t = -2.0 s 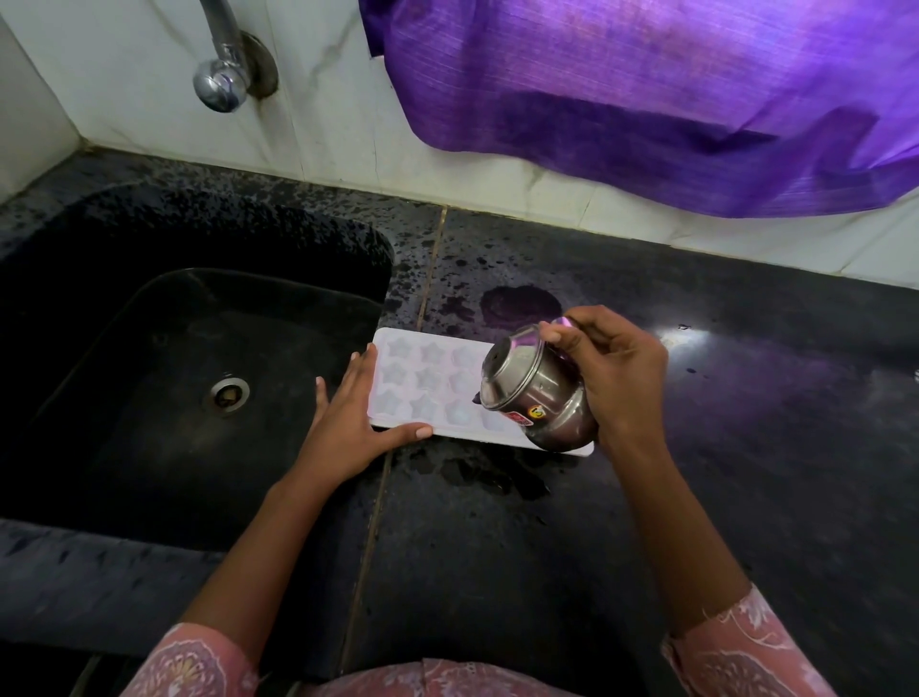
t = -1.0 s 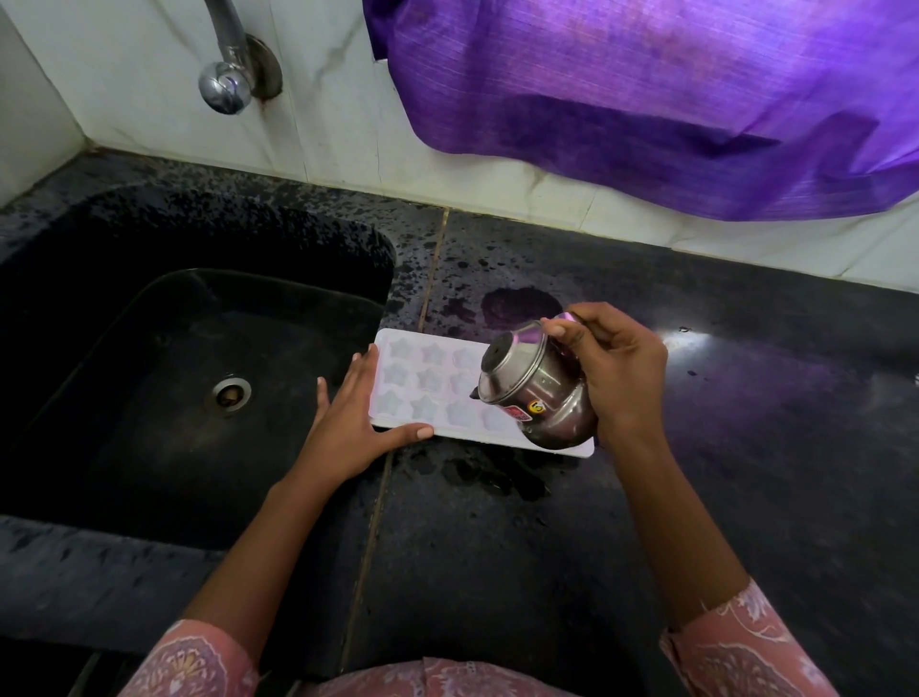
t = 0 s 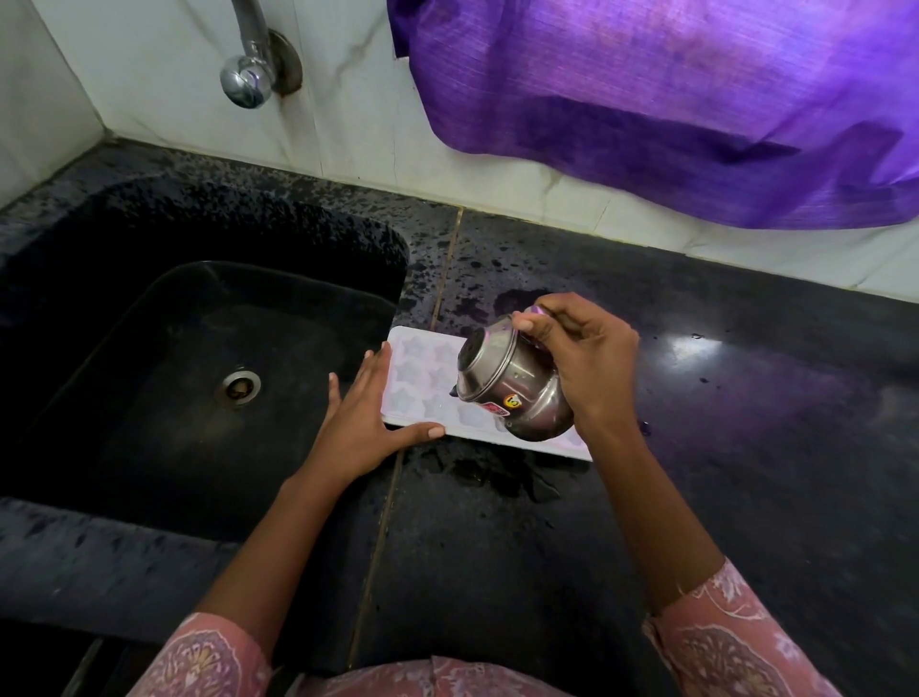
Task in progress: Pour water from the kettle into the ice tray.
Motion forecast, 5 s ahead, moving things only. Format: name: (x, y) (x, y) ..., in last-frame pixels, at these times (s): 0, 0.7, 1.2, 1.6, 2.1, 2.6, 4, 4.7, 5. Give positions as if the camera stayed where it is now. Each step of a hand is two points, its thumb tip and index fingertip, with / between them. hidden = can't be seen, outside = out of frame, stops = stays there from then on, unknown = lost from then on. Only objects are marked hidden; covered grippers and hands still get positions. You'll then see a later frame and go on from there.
small steel kettle: (515, 379) (519, 372) (503, 366) (481, 361) (476, 358) (475, 358) (507, 351) (518, 288) (515, 283)
left hand: (441, 428)/(388, 335) (442, 429)/(388, 336) (441, 429)/(387, 336) (439, 428)/(387, 337) (439, 427)/(388, 338) (440, 427)/(389, 338) (496, 370)/(483, 318) (500, 304)/(493, 257) (495, 302)/(487, 258)
right hand: (514, 314)/(521, 313) (520, 307)/(525, 308) (510, 300)/(518, 297) (479, 298)/(485, 297) (471, 297)/(477, 296) (469, 295)/(477, 296) (572, 324)/(552, 320) (567, 278)/(564, 267) (561, 276)/(558, 268)

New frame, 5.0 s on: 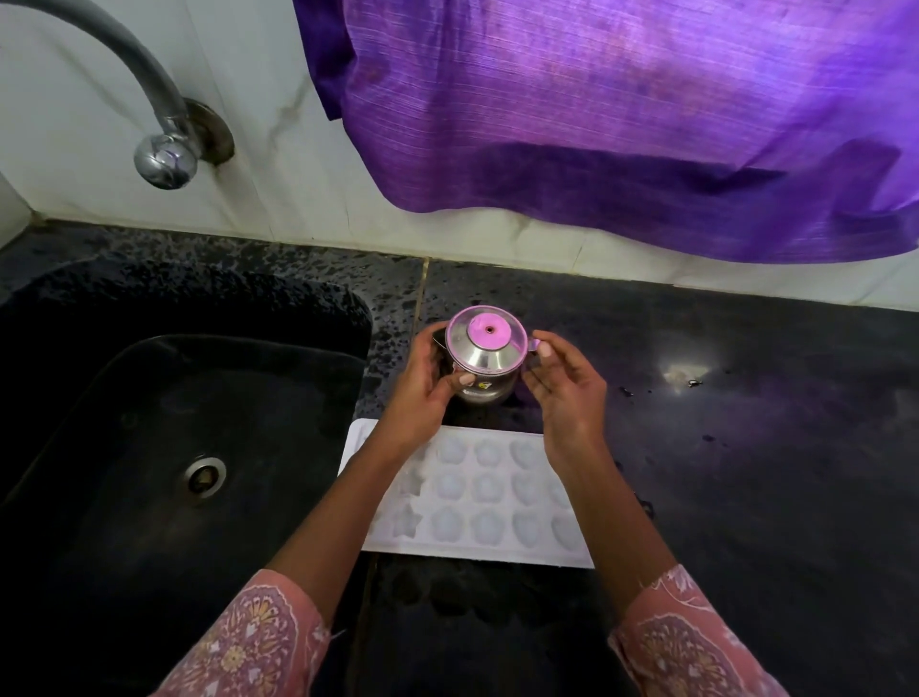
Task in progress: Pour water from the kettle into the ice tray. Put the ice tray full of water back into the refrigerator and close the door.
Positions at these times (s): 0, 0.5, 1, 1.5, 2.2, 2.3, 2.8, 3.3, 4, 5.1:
white ice tray: (470, 490) (470, 490) (470, 490) (464, 485) (467, 481) (467, 480) (417, 502) (217, 641) outside hidden
left hand: (465, 379)/(452, 330) (464, 373)/(454, 327) (450, 409)/(393, 338) (422, 524)/(342, 416) (422, 547)/(347, 432) (422, 549)/(347, 432) (365, 590)/(271, 466) outside outside unknown
right hand: (535, 346)/(531, 334) (534, 343)/(532, 328) (544, 395)/(554, 365) (505, 579)/(564, 436) (509, 559)/(575, 447) (509, 559)/(576, 445) (467, 594)/(534, 445) outside/(347, 520) outside unknown

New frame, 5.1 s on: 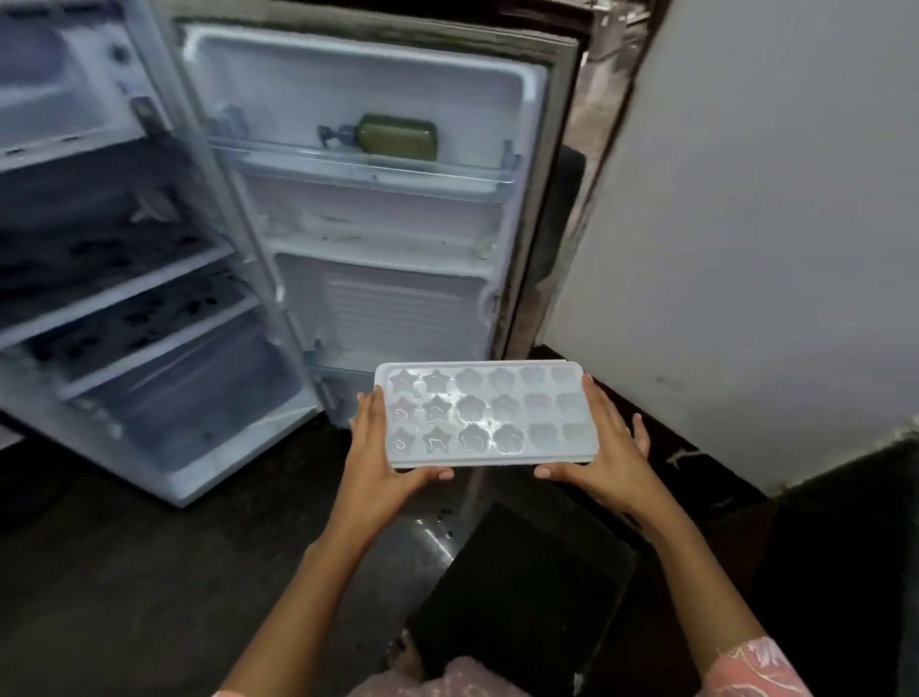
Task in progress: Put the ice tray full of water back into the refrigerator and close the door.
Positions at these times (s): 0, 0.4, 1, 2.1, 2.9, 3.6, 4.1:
white ice tray: (487, 414) (355, 390) (188, 334) outside outside outside outside
left hand: (459, 468)/(380, 369) (332, 449)/(228, 376) (177, 388)/(49, 353) outside outside outside outside
right hand: (527, 471)/(572, 364) (402, 436)/(433, 327) (236, 351)/(244, 271) (55, 180)/(35, 109) (3, 130)/(9, 80) (14, 137)/(29, 88) (17, 148)/(14, 105)

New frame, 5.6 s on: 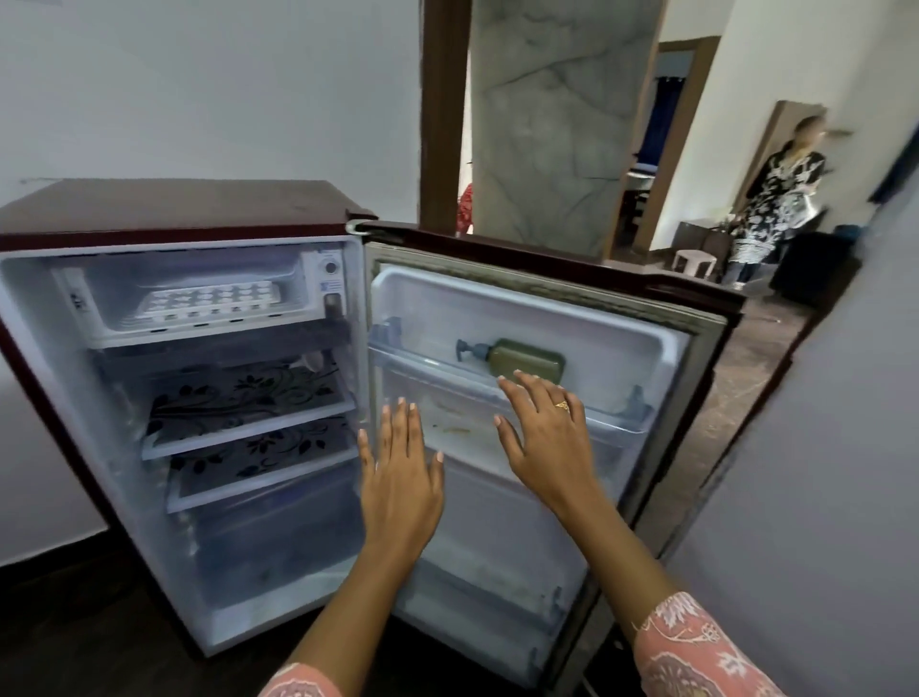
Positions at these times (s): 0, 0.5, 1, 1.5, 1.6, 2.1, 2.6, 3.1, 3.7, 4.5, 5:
maroon refrigerator door: (510, 460) (548, 443) (565, 451) (578, 509) (576, 526) (446, 607) (243, 654) (183, 560) (199, 414) (210, 371) (214, 370)
left hand: (436, 442)/(405, 394) (607, 427)/(596, 381) (630, 436)/(579, 403) (569, 492)/(502, 453) (532, 503)/(472, 463) (321, 553)/(309, 505) (152, 611)/(170, 545) (66, 554)/outside outside outside outside
right hand: (500, 415)/(502, 379) (666, 345)/(681, 294) (670, 343)/(671, 309) (641, 385)/(630, 365) (621, 396)/(608, 379) (384, 480)/(399, 476) (46, 515)/(30, 455) outside outside outside outside

